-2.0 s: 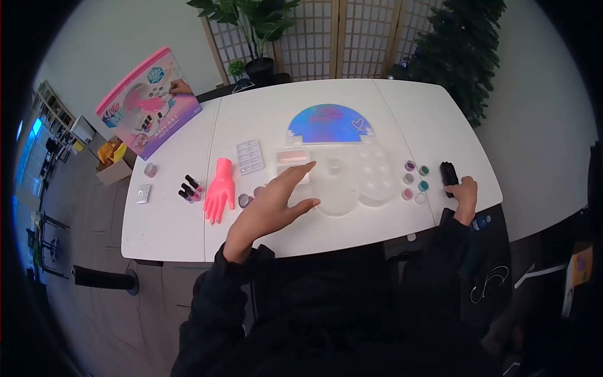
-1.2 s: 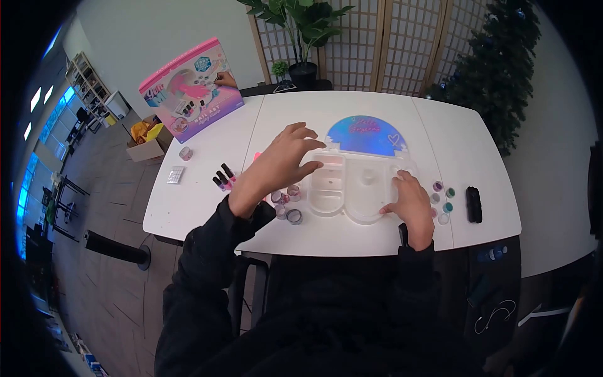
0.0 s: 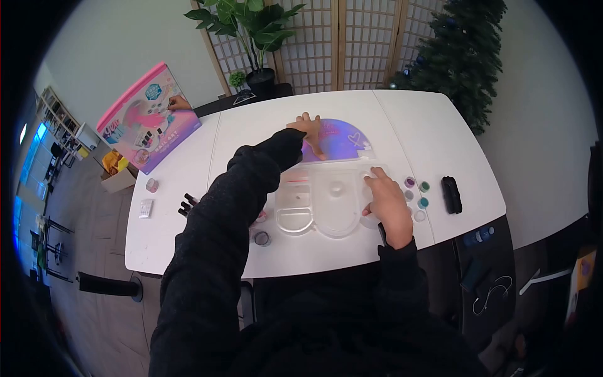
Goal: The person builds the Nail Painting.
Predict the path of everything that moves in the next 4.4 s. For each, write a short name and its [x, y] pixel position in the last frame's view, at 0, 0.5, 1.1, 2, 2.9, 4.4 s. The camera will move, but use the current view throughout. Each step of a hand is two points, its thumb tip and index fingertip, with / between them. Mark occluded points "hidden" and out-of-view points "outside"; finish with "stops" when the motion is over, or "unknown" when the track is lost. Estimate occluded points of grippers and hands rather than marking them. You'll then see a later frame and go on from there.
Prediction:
pink practice hand: [227, 227] [227, 227] [227, 227] [227, 227] [222, 227] [351, 218]
left hand: [321, 159]/[317, 116] [312, 124]/[315, 106] [315, 139]/[329, 122] [304, 154]/[312, 122] [229, 201]/[227, 180] [339, 187]/[342, 166]
right hand: [372, 194]/[372, 185] [371, 187]/[371, 178] [369, 188]/[371, 190] [367, 206]/[368, 180] [365, 207]/[366, 176] [365, 212]/[364, 177]

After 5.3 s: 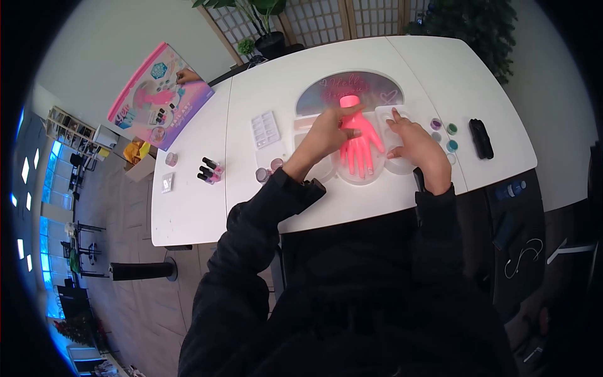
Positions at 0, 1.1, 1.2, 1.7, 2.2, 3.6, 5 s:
left hand: [356, 131]/[364, 104] [357, 125]/[368, 111] [360, 127]/[370, 111] [357, 136]/[348, 104] [357, 140]/[348, 106] [298, 117]/[288, 101] [282, 197]/[284, 160]

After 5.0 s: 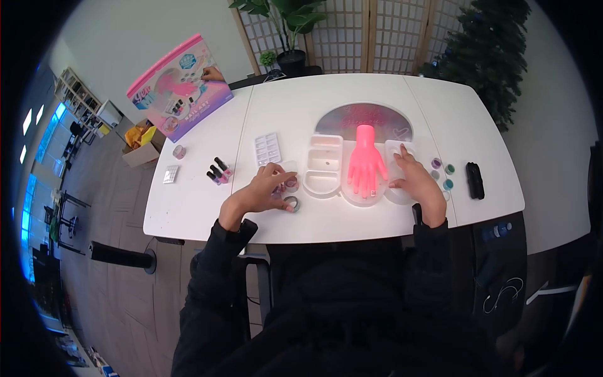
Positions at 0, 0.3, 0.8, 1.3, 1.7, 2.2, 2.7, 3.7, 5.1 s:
clear tray of false nails: [268, 149] [268, 149] [268, 149] [271, 149] [272, 149] [272, 151] [273, 152] [270, 154] [324, 127]
left hand: [288, 209]/[295, 175] [287, 204]/[297, 175] [263, 168]/[266, 141] [266, 164]/[267, 130] [265, 165]/[266, 128] [265, 165]/[267, 129] [264, 164]/[269, 135] [259, 157]/[269, 138] [316, 124]/[314, 111]

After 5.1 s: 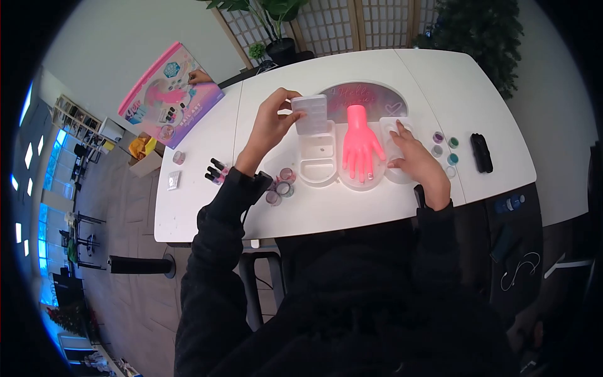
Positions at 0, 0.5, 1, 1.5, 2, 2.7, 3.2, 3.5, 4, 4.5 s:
small jar of pink decorations: [287, 175] [287, 175] [287, 175] [287, 175] [284, 173] [280, 169] [297, 154] [284, 156] [309, 149] [315, 147]
small jar of silver-blue decorations: [285, 188] [285, 188] [285, 188] [285, 188] [285, 188] [303, 177] [318, 168] [343, 155] [350, 144] [347, 144]
left hand: [303, 111]/[299, 99] [304, 115]/[291, 115] [304, 117]/[293, 118] [273, 152]/[271, 141] [287, 194]/[294, 172] [285, 181]/[289, 162] [308, 165]/[304, 140] [292, 156]/[288, 137] [312, 148]/[311, 136] [317, 149]/[318, 138]
right hand: [391, 164]/[392, 130] [392, 163]/[391, 129] [391, 164]/[391, 128] [391, 157]/[390, 128] [388, 147]/[383, 133] [345, 159]/[338, 155] [301, 184]/[304, 129] [327, 158]/[328, 143] [338, 154]/[338, 129] [341, 148]/[343, 117]

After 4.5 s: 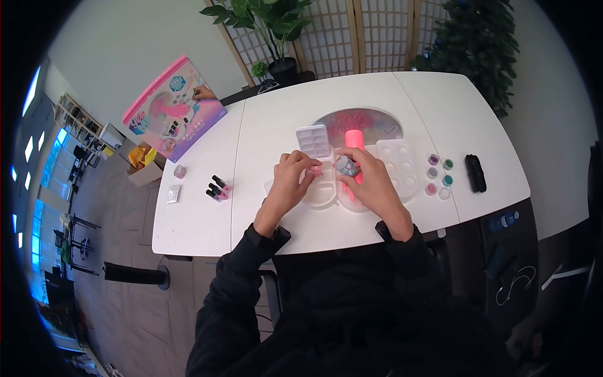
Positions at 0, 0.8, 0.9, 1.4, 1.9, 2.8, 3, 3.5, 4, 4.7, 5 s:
small jar of silver-blue decorations: [346, 167] [332, 174] [330, 175] [326, 175] stops
small jar of purple decorations: hidden hidden hidden hidden [269, 205] [342, 171] [339, 175] [330, 175] hidden hidden hidden
small jar of pale pink decorations: [274, 217] [274, 217] [274, 217] [274, 217] [269, 219] [294, 170] [295, 164] [308, 170] [309, 172] hidden hidden
left hand: [317, 171]/[318, 161] [329, 189]/[334, 160] [328, 184]/[330, 159] [321, 180]/[324, 171] [280, 224]/[269, 194] [291, 173]/[296, 159] [295, 164]/[304, 153] [309, 173]/[309, 160] [308, 177]/[310, 165] [311, 170]/[314, 160] [310, 176]/[315, 172]
right hand: [340, 171]/[343, 141] [336, 178]/[334, 159] [335, 181]/[332, 161] [342, 182]/[338, 172] [330, 186]/[325, 179] [339, 177]/[334, 158] [339, 179]/[333, 164] [328, 180]/[325, 160] [327, 191]/[324, 190] stops

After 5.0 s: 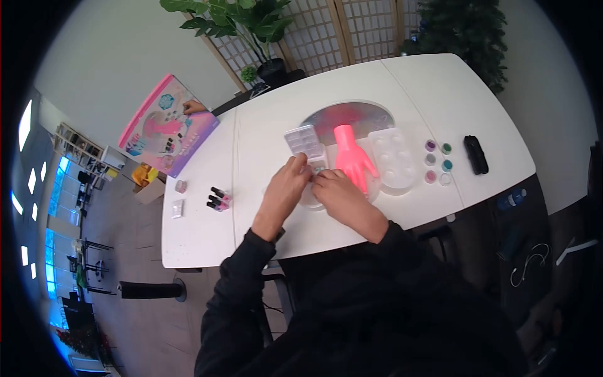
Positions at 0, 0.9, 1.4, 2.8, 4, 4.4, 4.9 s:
left hand: [304, 177]/[309, 172] [303, 175]/[307, 172] [305, 173]/[306, 170] [299, 175]/[301, 172] [318, 181]/[314, 160] [311, 173]/[312, 162] [301, 166]/[305, 153]
right hand: [323, 193]/[319, 192] [325, 196]/[316, 192] [325, 196]/[316, 192] [322, 199]/[314, 191] [320, 189]/[313, 141] [317, 186]/[313, 156] [321, 188]/[317, 167]

